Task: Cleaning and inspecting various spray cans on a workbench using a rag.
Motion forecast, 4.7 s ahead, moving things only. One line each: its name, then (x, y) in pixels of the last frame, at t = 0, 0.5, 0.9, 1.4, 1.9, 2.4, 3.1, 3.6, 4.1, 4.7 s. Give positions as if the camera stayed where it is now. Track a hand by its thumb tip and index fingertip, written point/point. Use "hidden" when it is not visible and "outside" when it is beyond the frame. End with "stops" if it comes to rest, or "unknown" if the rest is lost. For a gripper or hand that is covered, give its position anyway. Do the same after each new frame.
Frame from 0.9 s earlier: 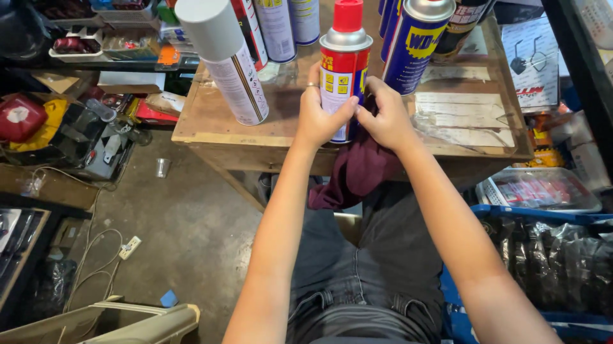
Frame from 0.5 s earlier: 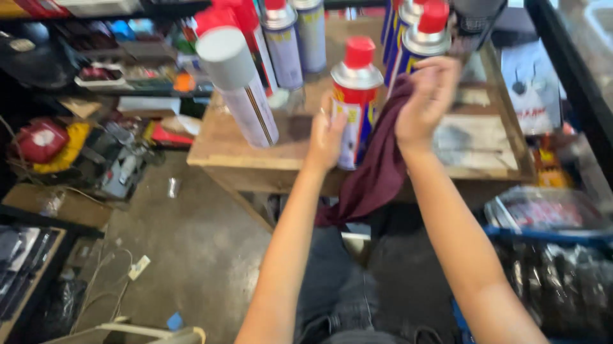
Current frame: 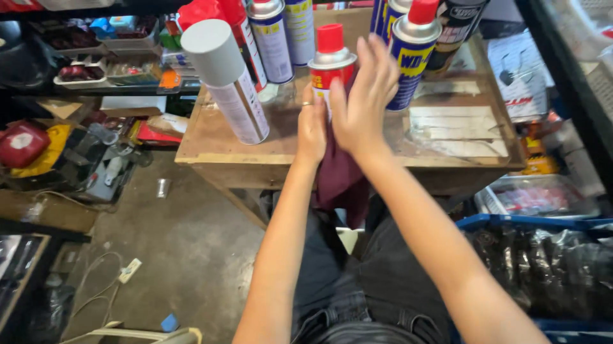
WD-40 can with red band and red cap: (329, 86) (340, 97) (328, 84) (328, 101) (323, 105) (340, 110) (312, 117) (303, 109) (323, 97) (394, 76)
maroon rag: (342, 177) (353, 178) (345, 183) (350, 167) (340, 181) (356, 177) (353, 185) (345, 186) (346, 184) (352, 172)
left hand: (319, 99)/(325, 80) (335, 112)/(327, 87) (328, 100)/(313, 77) (329, 118)/(333, 105) (305, 95)/(321, 88) (335, 116)/(339, 97) (291, 108)/(321, 91) (283, 91)/(306, 93) (317, 95)/(318, 91) (341, 106)/(346, 95)
right hand: (335, 82)/(361, 48) (355, 75)/(390, 28) (328, 103)/(363, 60) (334, 64)/(369, 17) (340, 119)/(354, 71) (367, 103)/(391, 54) (354, 99)/(349, 69) (324, 137)/(328, 97) (325, 137)/(340, 96) (359, 118)/(408, 84)

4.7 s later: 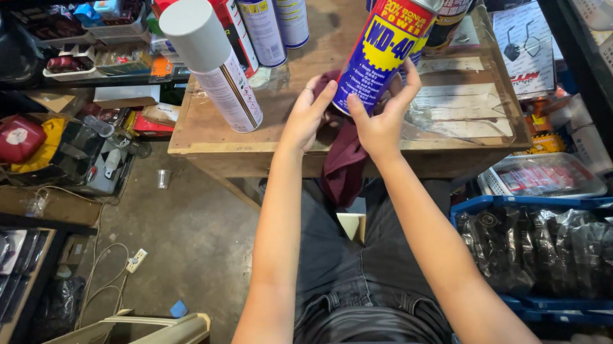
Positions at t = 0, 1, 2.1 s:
WD-40 can with red band and red cap: (385, 50) (387, 51) (399, 72)
maroon rag: (345, 155) (329, 144) (328, 144)
left hand: (331, 86)/(336, 73) (336, 103)/(331, 75) (318, 83)/(313, 88)
right hand: (350, 97)/(400, 58) (350, 96)/(403, 57) (367, 95)/(439, 63)

